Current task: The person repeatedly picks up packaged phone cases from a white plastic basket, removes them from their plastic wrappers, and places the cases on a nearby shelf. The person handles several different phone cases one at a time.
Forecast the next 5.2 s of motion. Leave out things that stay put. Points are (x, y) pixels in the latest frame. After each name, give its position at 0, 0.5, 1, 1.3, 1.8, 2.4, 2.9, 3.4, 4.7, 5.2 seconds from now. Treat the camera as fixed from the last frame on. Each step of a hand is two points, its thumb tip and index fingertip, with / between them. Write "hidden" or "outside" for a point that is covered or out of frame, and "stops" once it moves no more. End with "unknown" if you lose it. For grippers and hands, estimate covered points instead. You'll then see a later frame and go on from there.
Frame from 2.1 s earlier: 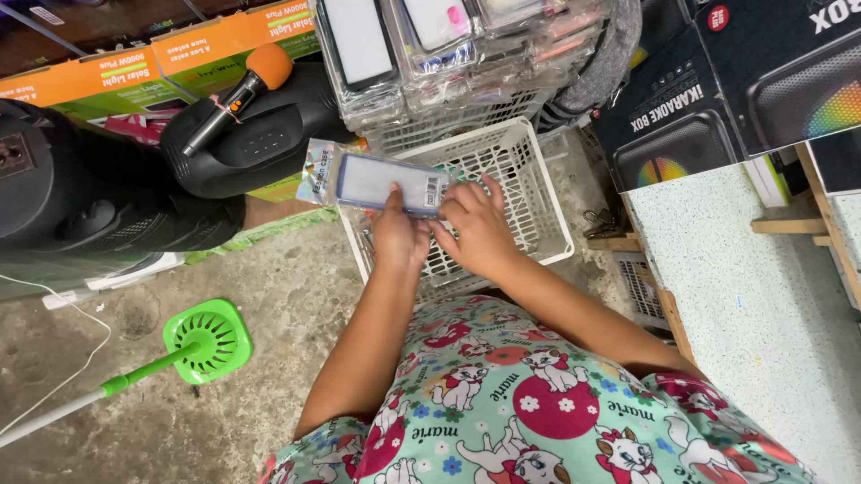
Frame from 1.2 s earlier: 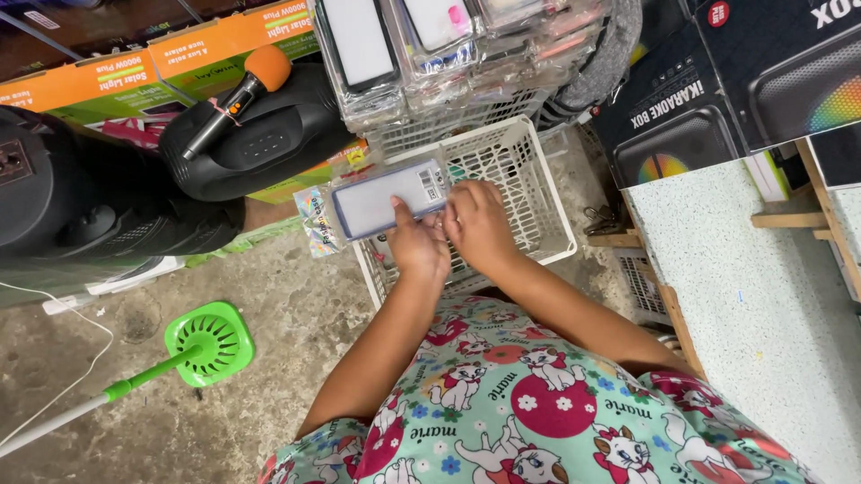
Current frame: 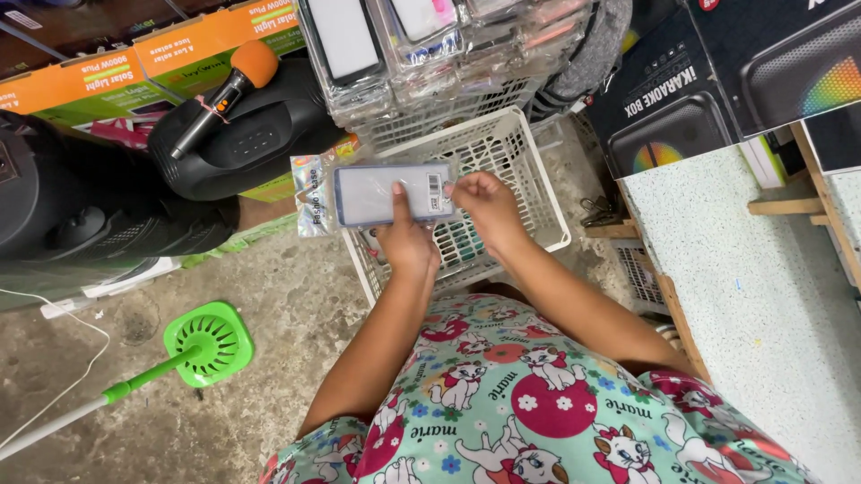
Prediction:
blue-rimmed phone case: (393, 194) (396, 196) (394, 188) (394, 187) (399, 186) (396, 184) (406, 181) (415, 192) (426, 184) (426, 186)
clear wrapper with holographic header: (375, 194) (378, 194) (378, 187) (380, 187) (384, 182) (379, 179) (389, 171) (399, 183) (411, 176) (410, 181)
left hand: (393, 189)/(394, 182) (397, 191)/(397, 182) (397, 184)/(392, 176) (393, 183)/(388, 174) (401, 180)/(398, 173) (398, 180)/(390, 171) (368, 177)/(370, 162) (335, 174)/(347, 155) (344, 179)/(353, 164) (349, 180)/(353, 167)
right hand: (449, 190)/(454, 189) (455, 189)/(458, 186) (460, 186)/(462, 188) (470, 182)/(468, 184) (473, 176)/(470, 175) (454, 202)/(451, 195) (456, 209)/(452, 203) (463, 216)/(455, 211) (480, 205)/(481, 181) (486, 193)/(489, 171)

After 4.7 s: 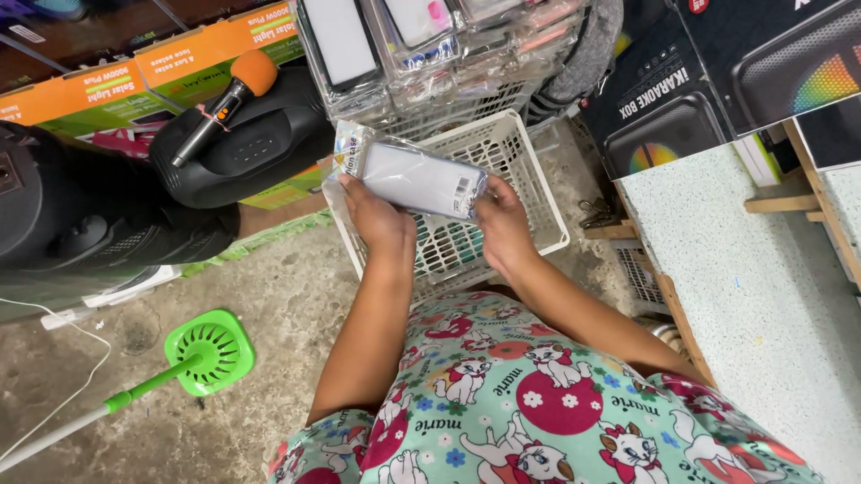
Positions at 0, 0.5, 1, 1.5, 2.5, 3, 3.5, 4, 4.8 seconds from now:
blue-rimmed phone case: (421, 181) (422, 184) (420, 191) (419, 188) (431, 162) (424, 166) (409, 193) (410, 200) (425, 202)
clear wrapper with holographic header: (406, 175) (405, 179) (407, 187) (405, 184) (418, 150) (414, 153) (395, 183) (396, 192) (409, 196)
left hand: (341, 178)/(349, 163) (346, 180)/(349, 167) (355, 184)/(357, 173) (347, 182)/(349, 173) (414, 186)/(426, 195) (412, 191)/(418, 204) (326, 182)/(340, 162) (328, 182)/(344, 165) (365, 166)/(361, 162)
right hand: (475, 202)/(476, 178) (481, 190)/(483, 168) (475, 194)/(478, 179) (473, 202)/(476, 200) (464, 210)/(461, 209) (455, 217)/(454, 215) (447, 236)/(445, 233) (453, 236)/(450, 231) (469, 221)/(466, 215)

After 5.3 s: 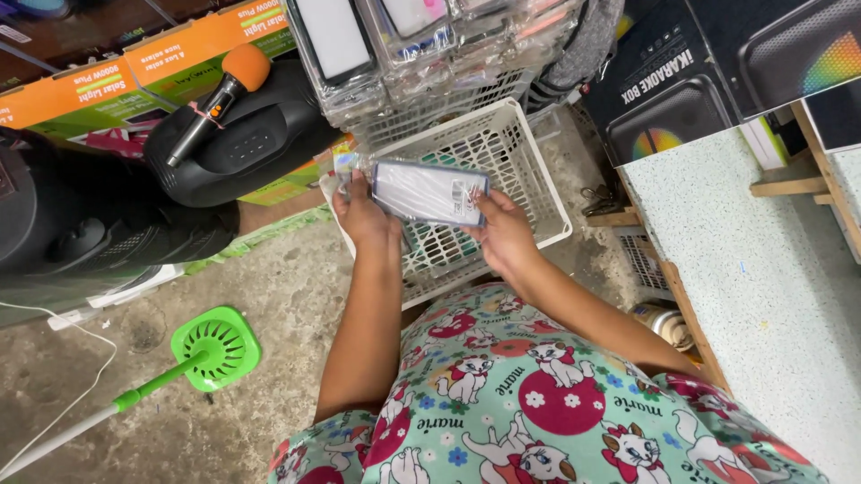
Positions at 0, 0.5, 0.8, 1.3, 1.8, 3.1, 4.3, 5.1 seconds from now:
blue-rimmed phone case: (429, 194) (425, 198) (456, 223) (487, 198) (433, 185) (477, 189) (455, 62) outside
clear wrapper with holographic header: (410, 190) (405, 187) (368, 182) (371, 184) (410, 177) (476, 180) (454, 33) outside
left hand: (356, 176)/(353, 182) (351, 180)/(365, 164) (316, 180)/(338, 159) (325, 179)/(347, 162) (364, 174)/(394, 155) (463, 189)/(455, 174) (438, 65)/(420, 57) outside
right hand: (477, 195)/(466, 191) (468, 216)/(463, 215) (493, 241)/(492, 239) (526, 226)/(524, 222) (473, 213)/(475, 210) (501, 206)/(503, 194) (516, 101)/(524, 83) outside

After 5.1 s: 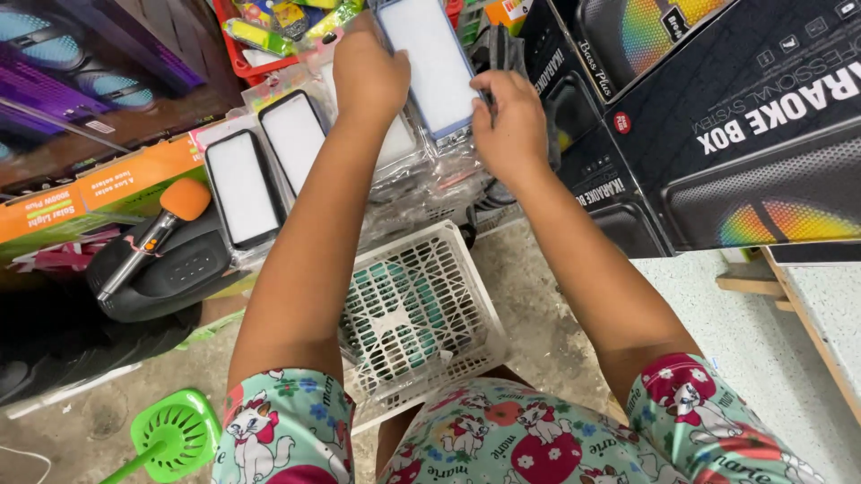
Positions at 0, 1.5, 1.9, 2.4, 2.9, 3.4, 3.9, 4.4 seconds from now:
blue-rimmed phone case: (429, 60) (468, 126) hidden hidden hidden hidden hidden hidden
clear phone case with dark edges: hidden hidden hidden (338, 363) (321, 362) (279, 348) (270, 353) (268, 353)
clear wrapper with pink header: hidden hidden hidden (328, 350) (309, 350) (262, 338) (256, 345) (255, 344)
left hand: (403, 53)/(377, 25) (276, 367)/(258, 354) (344, 367)/(321, 351) (357, 380)/(312, 361) (342, 368)/(334, 355) (289, 346)/(283, 329) (278, 340)/(280, 324) (267, 333)/(276, 317)
right hand: (477, 104)/(477, 84) (339, 346)/(339, 333) (353, 351)/(357, 335) (343, 360)/(345, 347) (310, 376)/(315, 361) (329, 381)/(321, 354) (334, 382)/(325, 381) (331, 408)/(330, 415)

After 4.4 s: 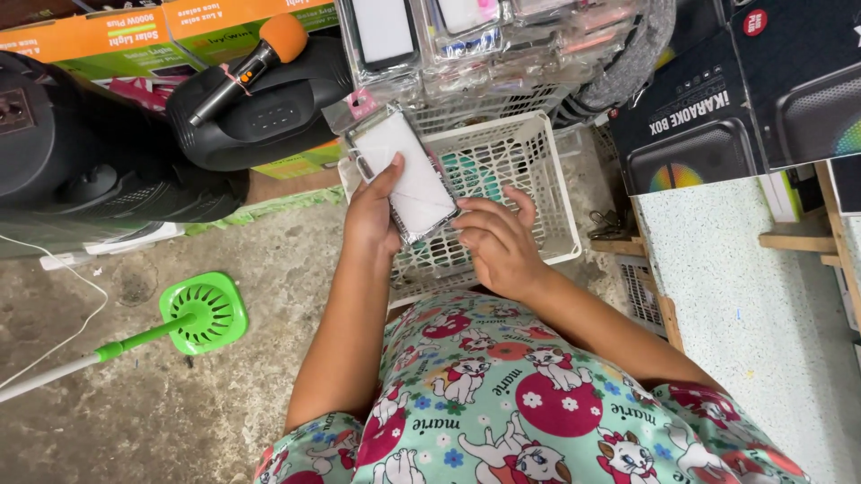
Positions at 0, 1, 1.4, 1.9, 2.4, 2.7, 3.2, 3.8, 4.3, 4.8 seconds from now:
clear phone case with dark edges: (402, 173) (371, 162) (363, 162) (381, 164) (403, 186) (419, 192) (456, 228) (449, 160) (441, 172) (460, 155)
clear wrapper with pink header: (391, 161) (358, 151) (345, 153) (361, 151) (334, 145) (356, 147) (318, 155) (422, 151) (427, 163) (455, 147)
left hand: (396, 159)/(400, 149) (364, 147)/(370, 138) (343, 157)/(356, 137) (363, 166)/(368, 145) (332, 158)/(353, 138) (356, 160)/(370, 143) (306, 162)/(302, 140) (408, 174)/(425, 153) (420, 173)/(427, 153) (433, 155)/(441, 135)
right hand: (467, 235)/(466, 240) (428, 265)/(421, 234) (435, 237)/(421, 228) (442, 209)/(439, 198) (450, 224)/(455, 221) (459, 210)/(455, 201) (490, 235)/(486, 225) (489, 195)/(487, 183) (475, 202)/(488, 189) (527, 184)/(527, 165)

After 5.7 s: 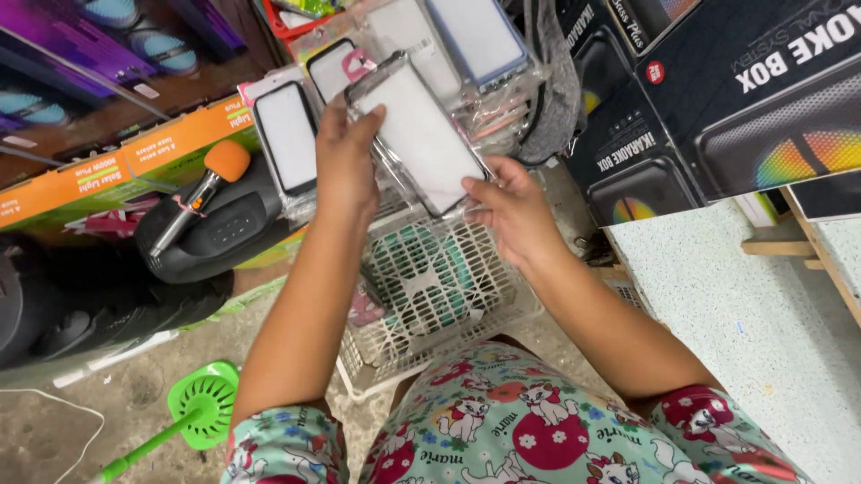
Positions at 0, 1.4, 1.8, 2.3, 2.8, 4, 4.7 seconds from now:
clear phone case with dark edges: (418, 134) (433, 30) (428, 29) (423, 30) (426, 44) hidden hidden
clear wrapper with pink header: (406, 130) (432, 11) (424, 14) (424, 44) (424, 44) hidden hidden
left hand: (377, 111)/(359, 85) (403, 4)/outside (398, 8)/outside (376, 9)/(354, 4) (286, 140)/(275, 129) (350, 317)/(317, 300) (348, 308)/(345, 299)
right hand: (469, 184)/(473, 169) (458, 55)/(466, 34) (461, 77)/(437, 67) (464, 62)/(438, 30) (435, 201)/(423, 187) (372, 307)/(367, 295) (341, 302)/(343, 283)

